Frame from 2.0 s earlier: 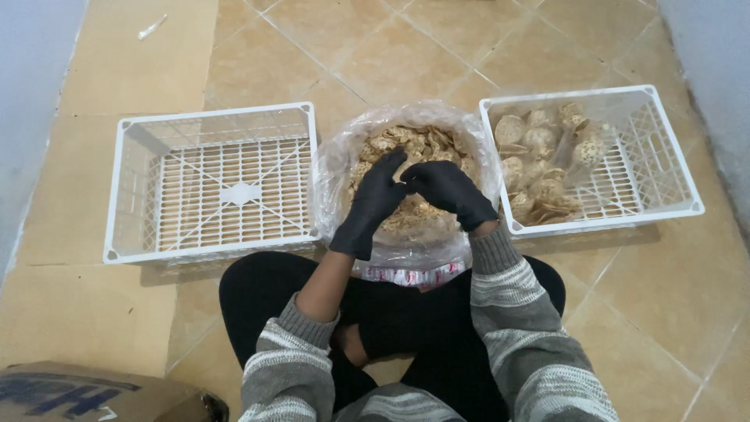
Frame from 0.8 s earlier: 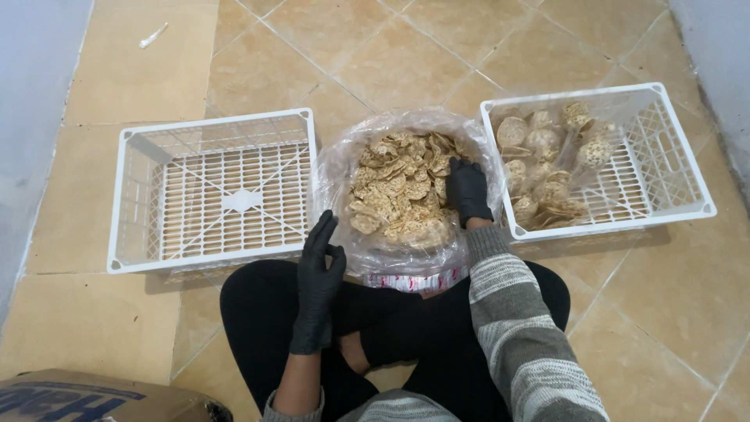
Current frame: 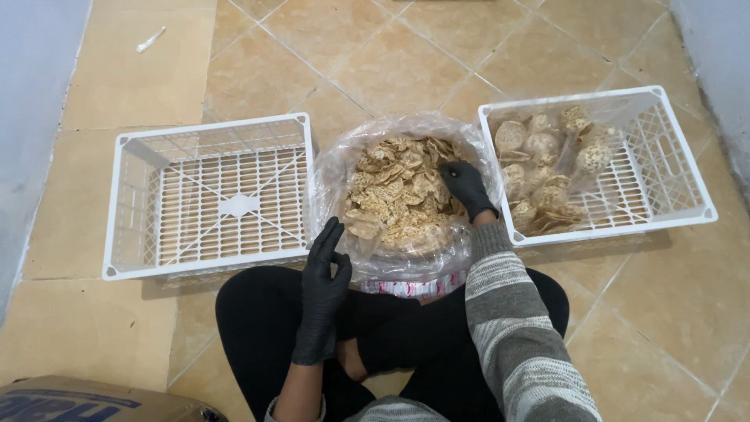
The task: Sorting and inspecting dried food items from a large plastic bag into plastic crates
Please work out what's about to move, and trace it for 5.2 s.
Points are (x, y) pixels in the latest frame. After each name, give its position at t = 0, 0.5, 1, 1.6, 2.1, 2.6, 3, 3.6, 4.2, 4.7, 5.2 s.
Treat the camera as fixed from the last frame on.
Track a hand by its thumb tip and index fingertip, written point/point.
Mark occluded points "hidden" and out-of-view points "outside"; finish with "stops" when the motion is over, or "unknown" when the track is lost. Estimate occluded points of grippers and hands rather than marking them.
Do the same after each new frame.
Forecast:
small clear plastic bag of chips: (359, 226) (364, 220) (367, 218) (374, 214) (393, 223) (395, 230) (390, 229) (394, 231) (366, 239) (354, 232) (328, 236)
round tan chip: hidden hidden hidden (419, 166) (424, 190) (393, 213) hidden hidden hidden hidden hidden
left hand: (345, 257)/(342, 225) (353, 249)/(352, 216) (364, 243)/(363, 208) (367, 220)/(365, 183) (384, 219)/(397, 194) (388, 223)/(391, 191) (383, 226)/(388, 191) (389, 233)/(395, 199) (355, 233)/(363, 215) (331, 229)/(338, 207) (289, 242)/(291, 220)
right hand: (440, 171)/(441, 164) (433, 149)/(437, 143) (444, 140)/(446, 143) (430, 169)/(427, 161) (438, 193)/(445, 192) (396, 214)/(409, 206) (395, 219)/(398, 215) (389, 210)/(397, 213) (371, 228)/(369, 224) (413, 180)/(411, 171) (422, 165)/(428, 141)

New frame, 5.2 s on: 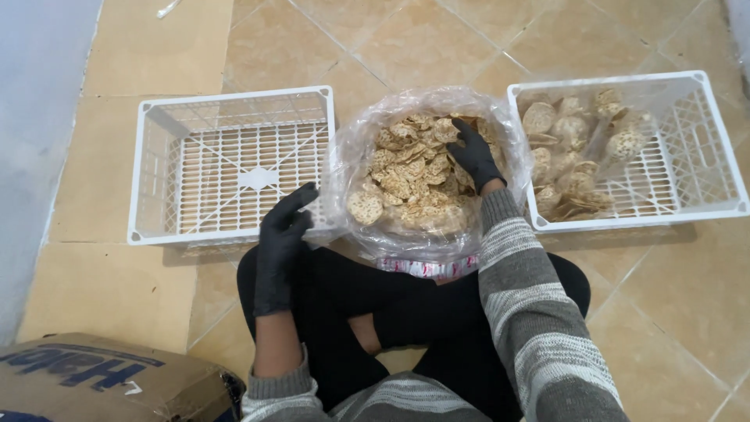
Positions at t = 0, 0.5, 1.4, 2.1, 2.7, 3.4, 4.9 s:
small clear plastic bag of chips: (349, 210) (328, 213) (323, 214) (321, 216) (327, 219) (381, 200) (408, 218)
round tan chip: hidden hidden hidden hidden hidden (468, 142) (417, 179)
left hand: (310, 214)/(313, 192) (289, 218)/(279, 198) (277, 228)/(272, 206) (271, 224)/(265, 206) (279, 229)/(274, 209) (367, 202)/(374, 177) (406, 213)/(409, 185)
right hand: (444, 145)/(451, 120) (440, 140)/(437, 123) (434, 144)/(437, 123) (446, 139)/(441, 128) (449, 131)/(446, 126) (475, 138)/(479, 140) (409, 207)/(414, 204)

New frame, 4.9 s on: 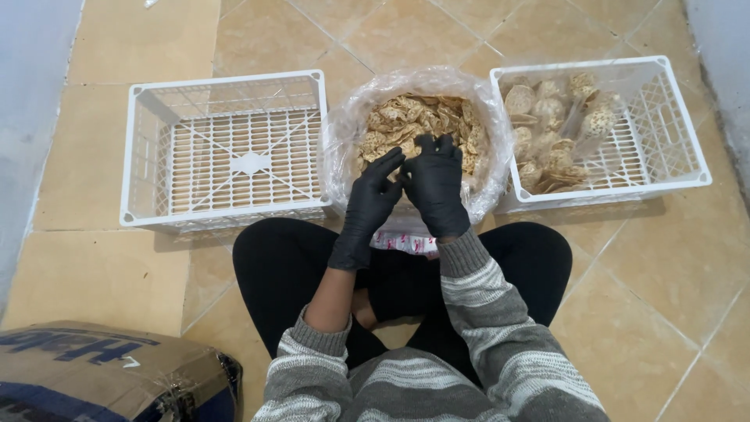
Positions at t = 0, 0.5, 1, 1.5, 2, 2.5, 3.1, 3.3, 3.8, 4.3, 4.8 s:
small clear plastic bag of chips: (402, 188) (371, 176) (368, 175) (428, 173) (429, 170) (428, 170) (426, 165) (425, 167) (430, 188) (418, 177) (400, 169)
round tan chip: hidden hidden hidden (456, 134) (458, 137) (447, 148) (453, 130) (439, 142) hidden hidden hidden
left hand: (400, 183)/(403, 155) (355, 178)/(352, 151) (352, 175)/(350, 147) (442, 139)/(455, 127) (430, 142)/(439, 121) (430, 148)/(442, 126) (416, 149)/(429, 127) (416, 149)/(427, 127) (439, 158)/(446, 140) (410, 153)/(416, 157) (385, 159)/(389, 153)
right hand: (403, 177)/(407, 175) (456, 134)/(461, 134) (429, 169)/(424, 160) (456, 136)/(464, 132) (473, 133)/(472, 121) (460, 139)/(457, 130) (467, 137)/(473, 116) (458, 142)/(457, 130) (424, 162)/(426, 152) (421, 152)/(424, 145) (409, 165)/(407, 162)

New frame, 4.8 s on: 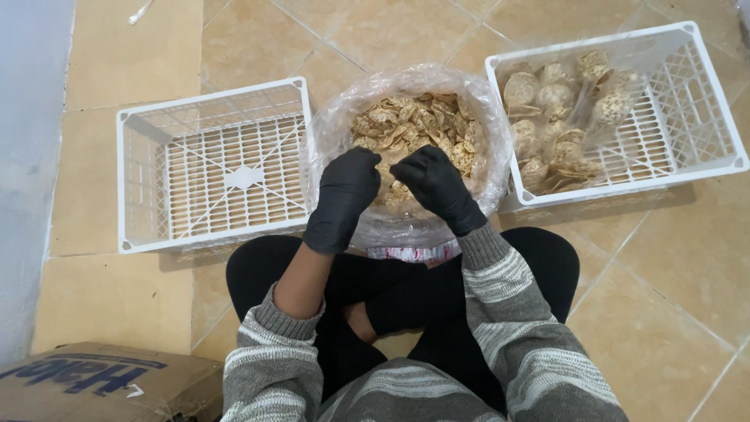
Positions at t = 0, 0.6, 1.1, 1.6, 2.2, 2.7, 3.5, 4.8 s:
small clear plastic bag of chips: (390, 178) (343, 173) (301, 184) (296, 187) (337, 181) (399, 185) (399, 193) (340, 168)
round tan chip: hidden hidden hidden (392, 146) (404, 140) (408, 147) hidden hidden
left hand: (375, 168)/(380, 161) (298, 172)/(315, 160) (241, 195)/(243, 171) (248, 203)/(239, 179) (299, 183)/(297, 154) (382, 167)/(386, 141) (396, 169)/(400, 143) (297, 150)/(296, 122)
right hand: (398, 175)/(396, 173) (405, 164)/(400, 155) (400, 163)/(392, 157) (395, 153)/(398, 146) (423, 127)/(420, 118) (419, 143)/(432, 138) (396, 175)/(409, 170) (412, 161)/(412, 159)

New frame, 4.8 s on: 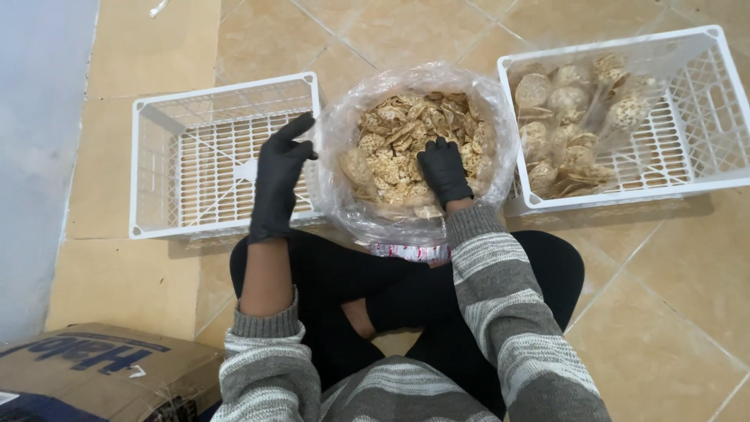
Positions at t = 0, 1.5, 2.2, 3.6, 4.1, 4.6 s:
small clear plastic bag of chips: (352, 166) (402, 192) (381, 175) (353, 171) stops
round tan chip: hidden hidden hidden hidden (400, 151) (415, 140)
left hand: (310, 147)/(310, 119) (395, 161)/(401, 138) (364, 160)/(370, 134) (323, 163)/(327, 135) (326, 166)/(330, 138) (331, 167)/(335, 140)
right hand: (424, 162)/(424, 160) (398, 164)/(402, 151) (445, 131)/(451, 120) (438, 135)/(442, 125) (408, 152)/(413, 144) (429, 140)/(424, 137)

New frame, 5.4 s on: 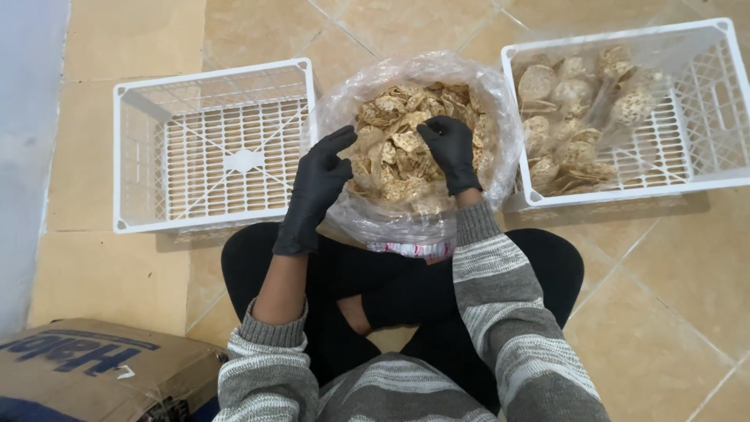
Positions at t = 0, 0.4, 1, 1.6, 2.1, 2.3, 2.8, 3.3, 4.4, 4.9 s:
small clear plastic bag of chips: (368, 164) (372, 165) (325, 165) (336, 167) (362, 178) (367, 185) (385, 192) (381, 192) (383, 195) (376, 180)
round tan chip: (412, 124) (412, 128) (418, 127) (417, 125) (371, 155) (373, 158) (376, 165) hidden hidden hidden
left hand: (346, 164)/(353, 137) (354, 165)/(362, 138) (264, 175)/(270, 139) (284, 174)/(291, 141) (347, 174)/(357, 143) (349, 177)/(356, 146) (368, 181)/(377, 149) (364, 184)/(373, 151) (376, 187)/(385, 155) (359, 183)/(366, 149)
right hand: (418, 123)/(424, 123) (426, 121)/(432, 123) (424, 129)/(430, 123) (425, 126)/(431, 119) (374, 178)/(372, 179) (379, 178)/(380, 179) (388, 176)/(384, 175) (397, 182)/(378, 175) (381, 178)/(384, 174) (385, 185)/(383, 182)

